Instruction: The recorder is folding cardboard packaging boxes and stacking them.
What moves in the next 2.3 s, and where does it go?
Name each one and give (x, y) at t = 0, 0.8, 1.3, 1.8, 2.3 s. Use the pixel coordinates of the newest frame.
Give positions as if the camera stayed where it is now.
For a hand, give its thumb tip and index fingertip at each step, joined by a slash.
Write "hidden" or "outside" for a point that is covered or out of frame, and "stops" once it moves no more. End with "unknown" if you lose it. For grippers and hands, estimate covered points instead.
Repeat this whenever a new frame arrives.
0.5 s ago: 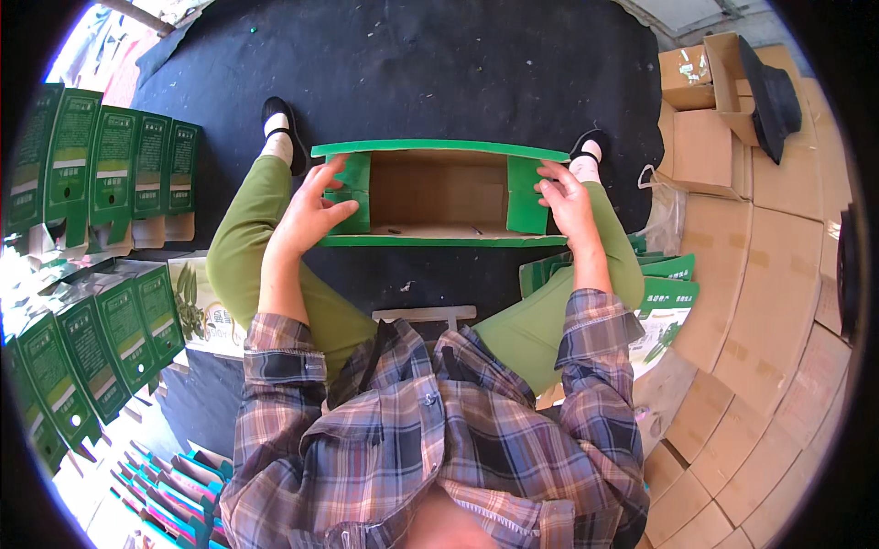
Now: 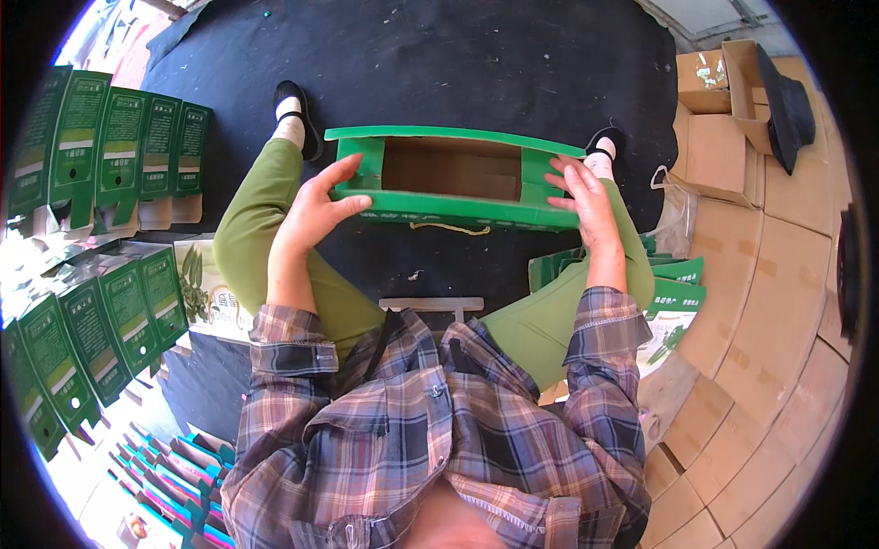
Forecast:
green cardboard gift box: (452, 181) (453, 180) (449, 179) (451, 171) (410, 107)
left hand: (366, 199)/(359, 153) (385, 217)/(388, 163) (389, 218)/(388, 164) (403, 199)/(415, 161) (388, 178)/(355, 132)
right hand: (566, 163)/(557, 151) (524, 224)/(533, 174) (524, 223)/(530, 172) (526, 221)/(531, 166) (621, 208)/(633, 170)

